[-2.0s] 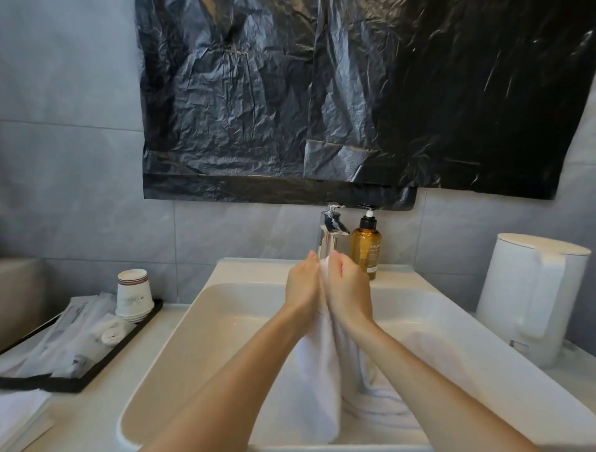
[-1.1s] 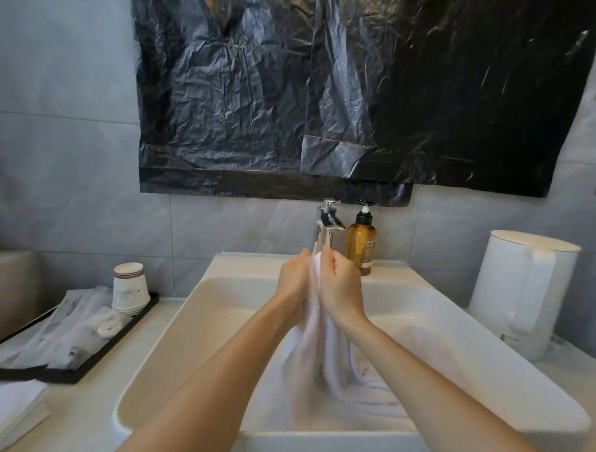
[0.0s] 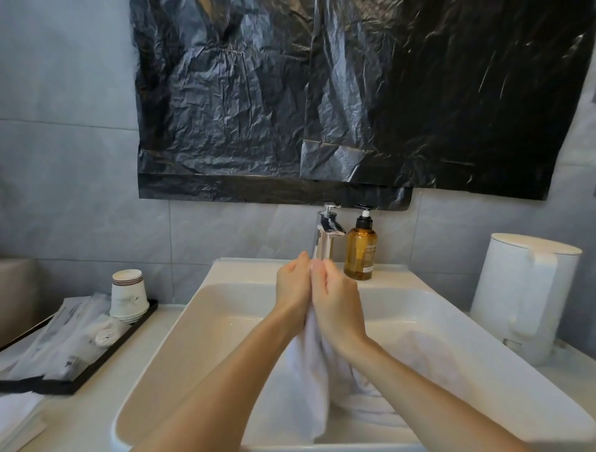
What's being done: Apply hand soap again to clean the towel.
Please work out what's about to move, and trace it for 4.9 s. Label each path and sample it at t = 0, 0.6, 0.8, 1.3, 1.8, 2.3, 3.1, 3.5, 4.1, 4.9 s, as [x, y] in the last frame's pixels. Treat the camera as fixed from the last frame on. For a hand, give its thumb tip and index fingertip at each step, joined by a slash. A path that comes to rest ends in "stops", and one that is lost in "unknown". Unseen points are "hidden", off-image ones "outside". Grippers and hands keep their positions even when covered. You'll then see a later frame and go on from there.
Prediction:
white towel: [332, 366] [332, 364] [339, 344] [341, 342] [329, 363] [334, 363] [332, 364] [336, 363] [333, 364] [330, 365]
left hand: [306, 256]/[320, 274] [303, 246]/[314, 270] [338, 272]/[317, 272] [306, 238]/[320, 261] [311, 247]/[326, 277] [318, 246]/[336, 274] [312, 250]/[331, 277] [329, 255]/[346, 280] [315, 251]/[328, 281] [314, 247]/[328, 278]
right hand: [319, 259]/[313, 283] [324, 253]/[325, 279] [385, 233]/[380, 260] [377, 239]/[364, 264] [320, 256]/[314, 278] [330, 254]/[321, 274] [328, 256]/[321, 280] [347, 248]/[333, 268] [327, 256]/[320, 281] [326, 256]/[321, 281]

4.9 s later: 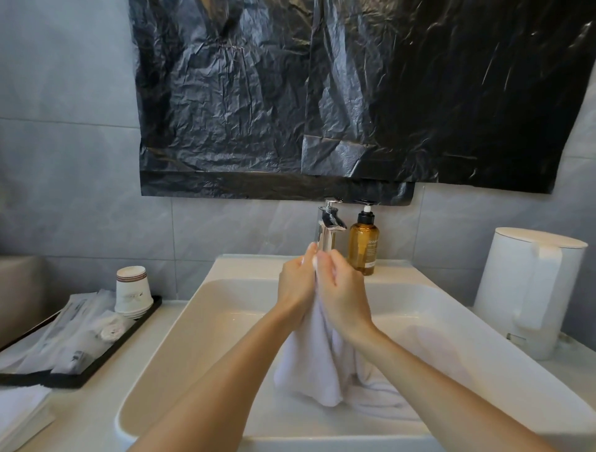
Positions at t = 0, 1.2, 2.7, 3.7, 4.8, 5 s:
white towel: [332, 359] [337, 359] [335, 357] [341, 329] [339, 350] [340, 350]
left hand: [315, 242]/[329, 272] [319, 244]/[338, 273] [324, 244]/[341, 267] [311, 229]/[288, 261] [320, 245]/[333, 260] [316, 244]/[329, 260]
right hand: [327, 251]/[322, 275] [335, 245]/[327, 267] [341, 241]/[328, 259] [356, 235]/[351, 248] [334, 245]/[335, 257] [342, 236]/[337, 250]

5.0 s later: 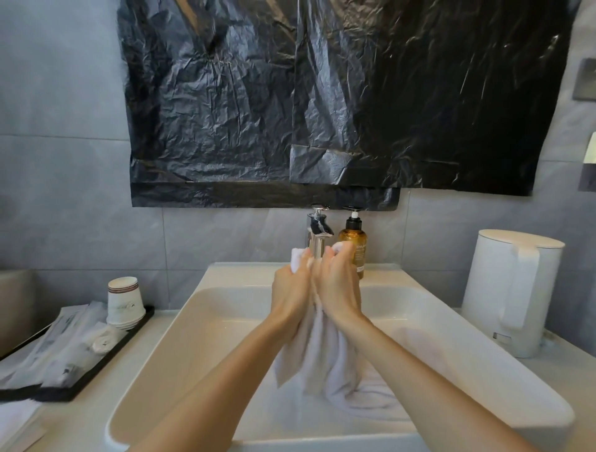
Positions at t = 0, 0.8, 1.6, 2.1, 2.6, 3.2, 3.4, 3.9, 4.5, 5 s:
white towel: [328, 354] [321, 352] [322, 351] [327, 347] [321, 346] [325, 351] [322, 351] [322, 343] [319, 347] [330, 353]
left hand: [303, 251]/[317, 266] [294, 252]/[305, 257] [302, 252]/[314, 264] [309, 251]/[322, 269] [296, 248]/[309, 263] [302, 247]/[315, 264] [299, 248]/[313, 268] [292, 249]/[301, 272] [306, 255]/[316, 267] [322, 264]/[314, 286]
right hand: [328, 243]/[324, 256] [303, 255]/[304, 261] [314, 249]/[315, 254] [326, 243]/[325, 245] [315, 241]/[312, 244] [315, 245]/[310, 251] [317, 246]/[315, 247] [324, 239]/[318, 233] [319, 238]/[317, 237] [341, 238]/[337, 241]

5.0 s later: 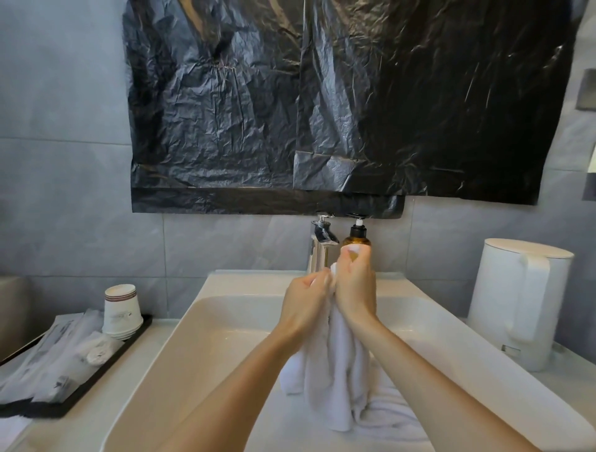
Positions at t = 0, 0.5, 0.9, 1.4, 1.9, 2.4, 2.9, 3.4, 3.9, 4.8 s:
white towel: [337, 368] [334, 368] [325, 371] [330, 360] [321, 354] [334, 326] [323, 376] [320, 383] [322, 379] [325, 376]
left hand: [329, 273]/[320, 297] [325, 265]/[329, 284] [299, 264]/[308, 291] [313, 251]/[331, 270] [247, 232]/[261, 259] [260, 248]/[273, 265] [301, 264]/[315, 284] [294, 272]/[307, 288] [300, 275]/[309, 288] [303, 271]/[318, 286]
right hand: [348, 247]/[343, 250] [340, 254]/[333, 246] [320, 265]/[313, 257] [334, 239]/[338, 244] [304, 320]/[326, 320] [359, 249]/[351, 260] [315, 261]/[308, 284] [305, 272]/[294, 293] [311, 270]/[299, 290] [314, 265]/[303, 282]

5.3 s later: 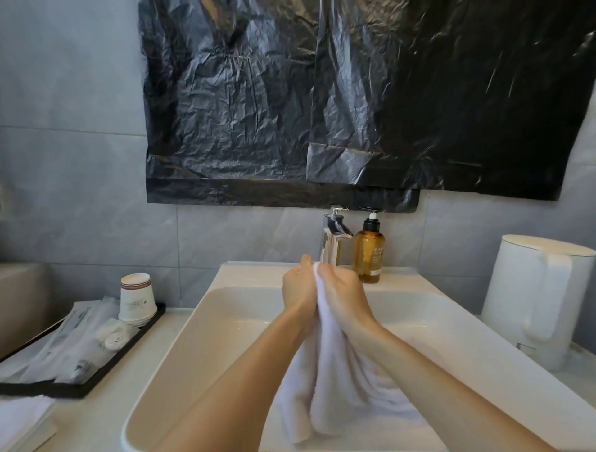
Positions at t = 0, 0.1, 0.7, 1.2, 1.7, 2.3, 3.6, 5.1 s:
left hand: [310, 258]/[323, 274] [324, 257]/[337, 277] [330, 261]/[341, 277] [310, 261]/[327, 279] [306, 256]/[322, 276] [310, 260]/[326, 278] [312, 238]/[316, 250] [315, 259]/[326, 275]
right hand: [319, 266]/[315, 284] [333, 255]/[327, 272] [339, 254]/[330, 274] [325, 260]/[318, 280] [320, 267]/[311, 289] [324, 264]/[315, 283] [334, 270]/[332, 276] [330, 252]/[322, 283]

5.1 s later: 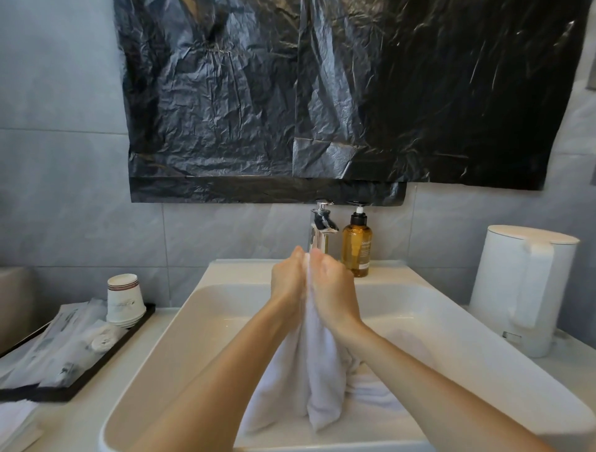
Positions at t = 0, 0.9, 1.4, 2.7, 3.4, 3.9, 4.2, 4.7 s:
white towel: [317, 359] [322, 349] [311, 344] [316, 344] [311, 354] [318, 354] stops
left hand: [300, 255]/[311, 271] [299, 244]/[300, 259] [277, 239]/[265, 257] [293, 254]/[294, 268] [292, 259]/[305, 274] [305, 261]/[317, 277] [300, 262]/[311, 276] [305, 261]/[313, 277]
right hand: [314, 247]/[307, 279] [329, 241]/[319, 257] [300, 291]/[311, 273] [319, 248]/[327, 270] [307, 252]/[308, 279] [323, 244]/[315, 267] [317, 246]/[312, 271] [321, 245]/[315, 267]

